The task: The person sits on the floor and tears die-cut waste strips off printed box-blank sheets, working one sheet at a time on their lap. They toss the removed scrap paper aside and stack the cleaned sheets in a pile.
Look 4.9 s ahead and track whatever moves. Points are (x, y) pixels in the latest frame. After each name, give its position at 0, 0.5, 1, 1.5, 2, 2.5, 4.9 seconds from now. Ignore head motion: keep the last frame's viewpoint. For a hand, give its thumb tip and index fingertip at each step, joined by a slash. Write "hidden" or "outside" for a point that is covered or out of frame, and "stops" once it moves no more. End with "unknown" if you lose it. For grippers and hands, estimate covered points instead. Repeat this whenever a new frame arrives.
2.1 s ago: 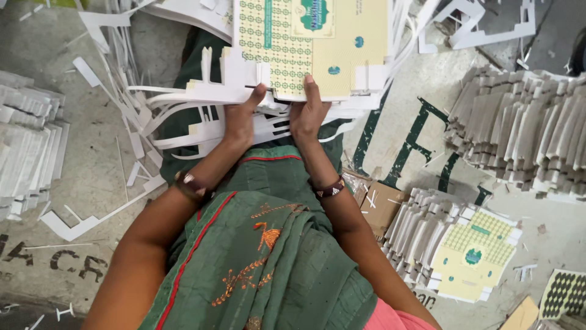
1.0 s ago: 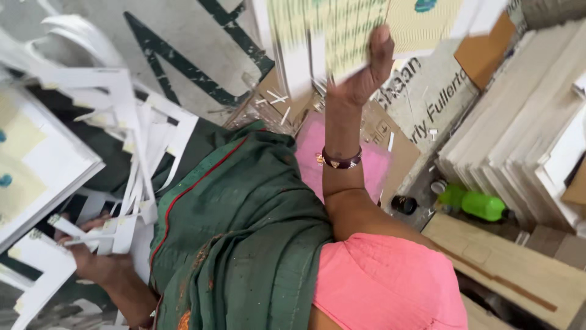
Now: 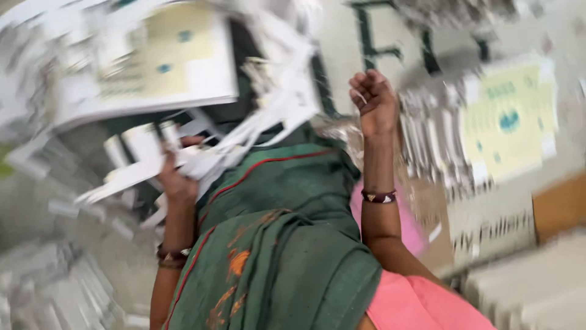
bunch of white paper waste strips: (211, 147) (214, 135) (151, 123) (116, 125) (112, 172) (89, 199) hidden
stack of large printed die-cut sheets: (156, 64) (156, 64) (156, 64) (156, 64) (156, 64) (109, 17) (219, 65)
left hand: (169, 148)/(180, 133) (190, 151)/(187, 150) (108, 184)/(80, 218) (121, 156)/(127, 140) (160, 171)/(140, 156) (27, 261)/(39, 244) (112, 107)/(95, 77)
right hand: (383, 76)/(370, 71) (272, 8)/(271, 5) (240, 119)/(205, 76) (197, 153)/(172, 113) (201, 194)/(203, 185) (219, 4)/outside (304, 61)/(303, 53)

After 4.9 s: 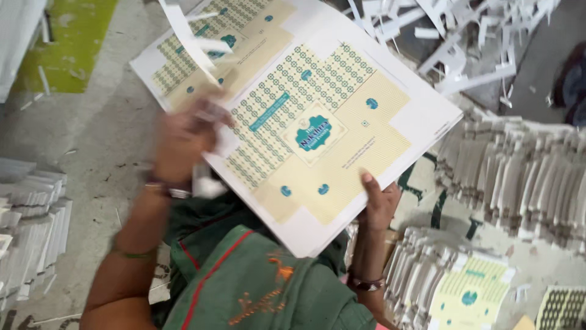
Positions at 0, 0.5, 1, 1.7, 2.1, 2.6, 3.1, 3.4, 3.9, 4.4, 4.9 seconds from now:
stack of large printed die-cut sheets: (288, 115) (282, 96) (283, 94) (323, 158) (294, 207) (273, 236) (303, 174) (293, 142) (266, 151) (246, 212) (272, 236)
left hand: (216, 120)/(224, 93) outside outside (80, 108)/(63, 88) (65, 153)/(31, 111) (74, 145)/(35, 102) (156, 100)/(145, 79) (183, 81)/(175, 66) (183, 99)/(178, 82) (176, 178)/(206, 132) (164, 207)/(195, 146)
right hand: (367, 175)/(366, 165) (378, 155)/(374, 147) (375, 152)/(373, 146) (459, 166)/(477, 157) (445, 199)/(453, 162) (478, 193)/(484, 176) (461, 162)/(462, 153) (429, 139)/(436, 137) (222, 29)/(232, 16) (223, 78)/(252, 94) (223, 142)/(254, 132)

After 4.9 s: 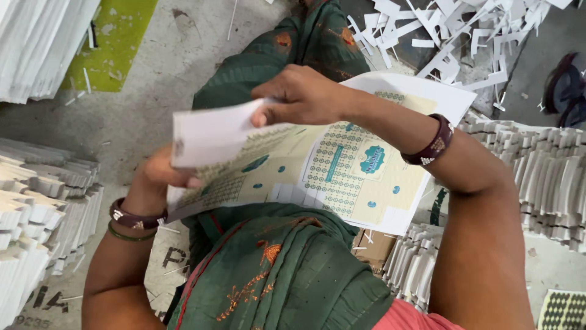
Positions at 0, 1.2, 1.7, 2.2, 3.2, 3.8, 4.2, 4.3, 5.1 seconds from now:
stack of large printed die-cut sheets: (307, 160) (298, 151) (297, 154) (297, 153) (290, 155) (285, 150) (283, 149) (280, 146) (288, 150)
left hand: (193, 184)/(221, 133) (212, 135)/(222, 124) (220, 137)/(228, 125) (207, 142)/(208, 106) (192, 148)/(198, 123) (194, 134)/(195, 118) (194, 147)/(198, 124) (199, 130)/(192, 107) (202, 179)/(223, 148)
right hand: (255, 120)/(276, 118) (250, 96)/(231, 81) (252, 108)/(238, 93) (244, 88)/(233, 78) (218, 98)/(198, 86) (214, 90)/(197, 83) (202, 83)/(189, 76) (208, 83)/(195, 74) (207, 81)/(187, 83)

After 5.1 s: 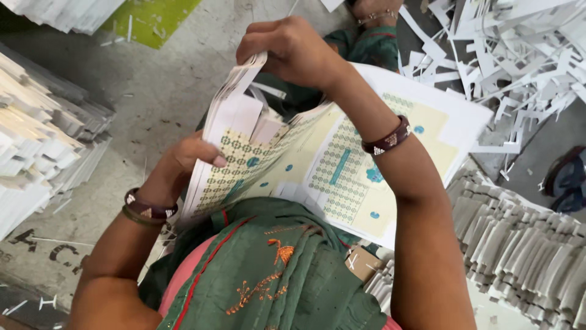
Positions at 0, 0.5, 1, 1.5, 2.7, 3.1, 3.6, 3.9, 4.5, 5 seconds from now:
stack of large printed die-cut sheets: (313, 156) (314, 155) (318, 153) (320, 155) (323, 144) (314, 145) (296, 137) (292, 139) (321, 153) (327, 155)
left hand: (219, 157)/(246, 133) (230, 144)/(255, 115) (236, 138)/(250, 121) (249, 126)/(267, 113) (222, 63)/(224, 79) (218, 77)/(218, 79) (246, 102)/(223, 103) (242, 85)/(229, 94) (271, 122)/(275, 112) (280, 94)/(287, 108)
right hand: (262, 65)/(246, 61) (269, 71)/(263, 56) (261, 97)/(250, 80) (271, 89)/(249, 64) (230, 105)/(253, 87) (223, 105)/(242, 85) (226, 134)/(238, 110) (222, 145)/(234, 104) (284, 166)/(292, 155) (284, 171)/(294, 154)

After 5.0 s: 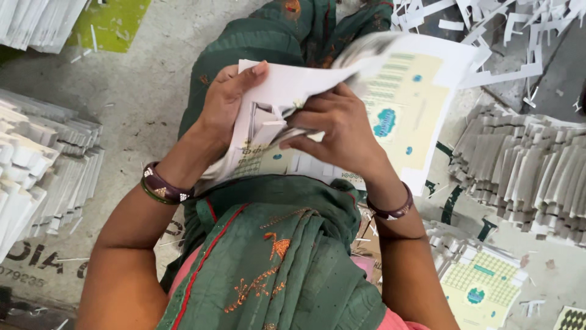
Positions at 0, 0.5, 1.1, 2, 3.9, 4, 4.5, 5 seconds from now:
stack of large printed die-cut sheets: (325, 119) (320, 119) (313, 103) (317, 109) (288, 119) (287, 121) (299, 132) (306, 129)
left hand: (262, 66)/(273, 80) (244, 63)/(255, 72) (213, 0)/(226, 9) (228, 77)/(233, 77) (195, 71)/(189, 49) (195, 69)/(188, 49) (256, 76)/(226, 32) (263, 82)/(238, 53)
right hand: (284, 146)/(290, 125) (280, 121)/(291, 95) (267, 97)/(277, 47) (284, 109)/(283, 41) unknown

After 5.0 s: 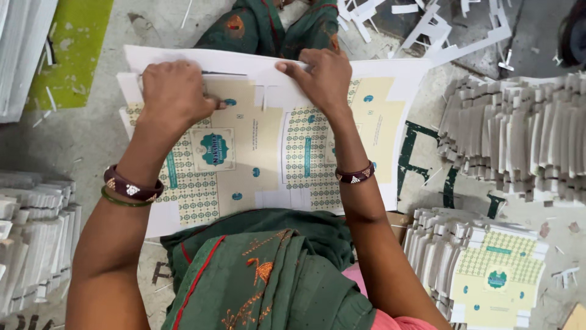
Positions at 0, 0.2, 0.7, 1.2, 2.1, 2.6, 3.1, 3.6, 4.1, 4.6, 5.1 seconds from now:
stack of large printed die-cut sheets: (277, 142) (282, 141) (267, 135) (276, 140) (276, 139) (264, 145) (275, 111) (304, 124) (306, 137) (301, 120) (297, 121)
left hand: (224, 105)/(192, 82) (253, 109)/(233, 94) (249, 101)/(237, 94) (257, 113)/(247, 111) (255, 126)/(241, 121) (217, 125)/(202, 111) (272, 101)/(259, 91) (288, 170)/(281, 149) (282, 177)/(282, 166) (277, 155)/(276, 137) (256, 143)/(257, 133)
right hand: (278, 65)/(307, 76) (275, 71)/(308, 80) (238, 76)/(255, 70) (247, 86)/(258, 72) (248, 37)/(263, 35) (254, 181)/(251, 157) (270, 87)/(267, 83) (292, 109)/(289, 103) (284, 137)/(283, 127) (274, 112)/(273, 109) (267, 112)/(266, 103)

